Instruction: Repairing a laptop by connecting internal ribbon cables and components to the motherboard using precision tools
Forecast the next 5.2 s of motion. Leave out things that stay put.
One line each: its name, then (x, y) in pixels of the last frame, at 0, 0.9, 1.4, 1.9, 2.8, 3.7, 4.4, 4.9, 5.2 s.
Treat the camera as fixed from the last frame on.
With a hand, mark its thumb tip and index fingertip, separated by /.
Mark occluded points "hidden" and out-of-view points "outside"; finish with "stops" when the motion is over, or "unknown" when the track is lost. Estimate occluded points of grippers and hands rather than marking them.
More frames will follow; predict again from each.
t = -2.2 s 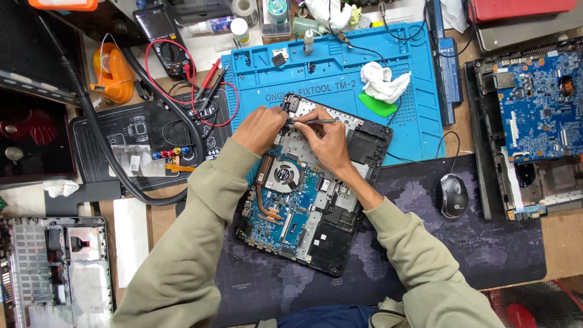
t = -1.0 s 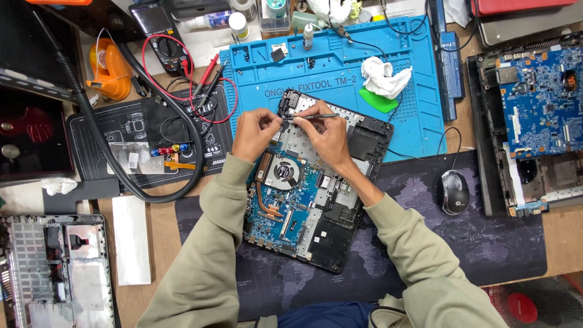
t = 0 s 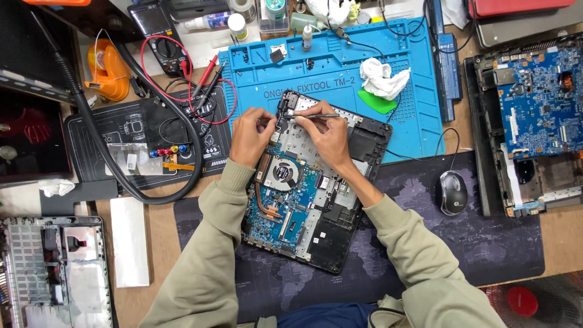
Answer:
left hand: (273, 121)/(274, 120) (271, 116)/(271, 117) (278, 118)/(274, 117) (278, 119)/(274, 118) (271, 121)/(279, 121) (271, 131)/(279, 120) (278, 130)/(279, 120) (273, 119)/(275, 117) (271, 141)/(256, 129)

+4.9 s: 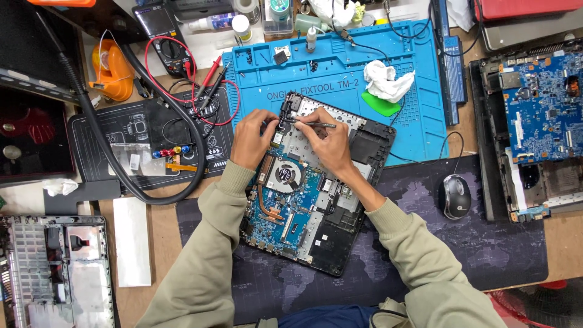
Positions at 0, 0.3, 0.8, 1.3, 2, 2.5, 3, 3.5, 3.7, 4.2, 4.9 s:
open laptop chassis with blue motherboard and fan: (316, 184) (316, 184) (317, 186) (314, 187) (299, 185) (290, 195) stops
metal tweezers: (313, 124) (314, 124) (346, 105) (387, 186) (359, 222) (330, 259) (388, 167) (372, 131) (373, 137) (366, 129) (367, 124)
left hand: (276, 121)/(278, 119) (274, 143)/(260, 131) (264, 201)/(246, 188) (271, 173)/(259, 158) (270, 146)/(274, 124) (288, 150)/(301, 135) (313, 141)/(313, 132) (326, 140)/(327, 140) (328, 137)/(328, 137) (323, 137)/(326, 136) (321, 139)/(323, 138)
right hand: (298, 122)/(301, 120) (298, 123)/(303, 121) (330, 106)/(325, 106) (389, 180)/(386, 168) (363, 217)/(352, 226) (332, 248)/(325, 256) (384, 166)/(370, 173) (361, 134)/(362, 127) (358, 135)/(360, 132) (350, 131)/(353, 129) (349, 128)/(353, 126)

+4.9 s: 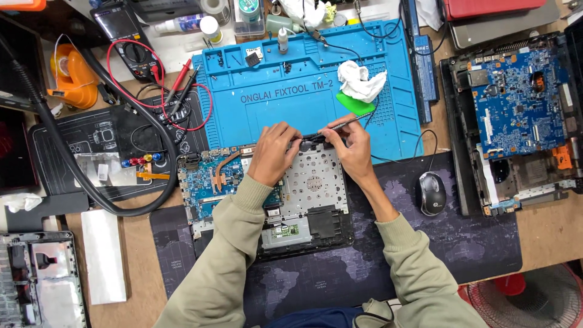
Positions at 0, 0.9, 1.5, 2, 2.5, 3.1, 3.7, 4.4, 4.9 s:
left hand: (298, 141)/(300, 140) (298, 146)/(299, 145) (296, 143)/(298, 145) (293, 144)/(294, 145) (293, 145)/(295, 145) (292, 145)/(294, 145) (292, 143)/(292, 145) (295, 145)/(292, 147) (294, 152)/(297, 153)
right hand: (324, 130)/(328, 128) (323, 128)/(328, 124) (328, 127)/(332, 124) (335, 124)/(338, 123) (332, 127)/(336, 127) (336, 125)/(339, 124) (323, 133)/(326, 130) (320, 134)/(322, 132) (324, 133)/(326, 128)

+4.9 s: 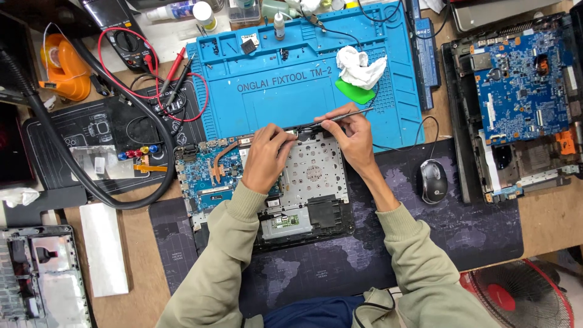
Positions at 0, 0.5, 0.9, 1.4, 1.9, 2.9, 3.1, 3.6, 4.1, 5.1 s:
metal tweezers: (341, 118) (339, 113) (334, 118) (331, 118) stops
left hand: (292, 141)/(294, 142) (293, 131)/(296, 136) (294, 133)/(293, 134) (294, 132)/(293, 134) (294, 131)/(293, 134) (289, 127)/(292, 123) (289, 128)/(291, 125) (288, 131)/(291, 126) (290, 132)/(290, 125) (292, 134)/(290, 126)

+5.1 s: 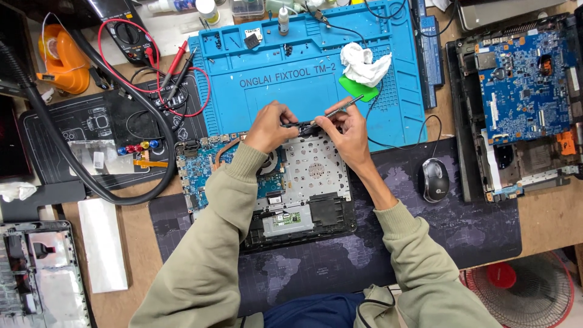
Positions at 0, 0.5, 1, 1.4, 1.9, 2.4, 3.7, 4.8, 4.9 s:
left hand: (295, 131)/(294, 123) (293, 130)/(293, 123) (291, 130)/(295, 124) (293, 133)/(295, 126) (296, 132)/(295, 125) (297, 133)/(296, 124) (292, 135)/(294, 136) (293, 129)/(293, 123) (294, 130)/(294, 122)

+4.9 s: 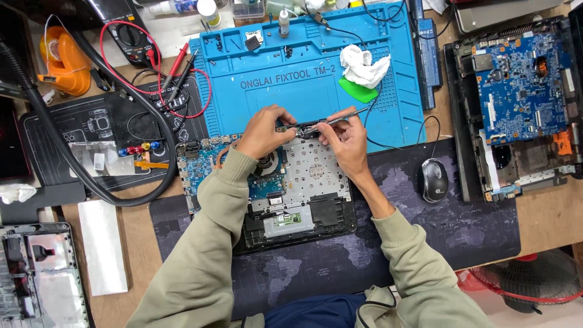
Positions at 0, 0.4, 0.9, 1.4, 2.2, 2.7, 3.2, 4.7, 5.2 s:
left hand: (294, 131)/(294, 124) (294, 135)/(293, 125) (297, 135)/(293, 125) (298, 136)/(293, 126) (284, 149)/(296, 136) stops

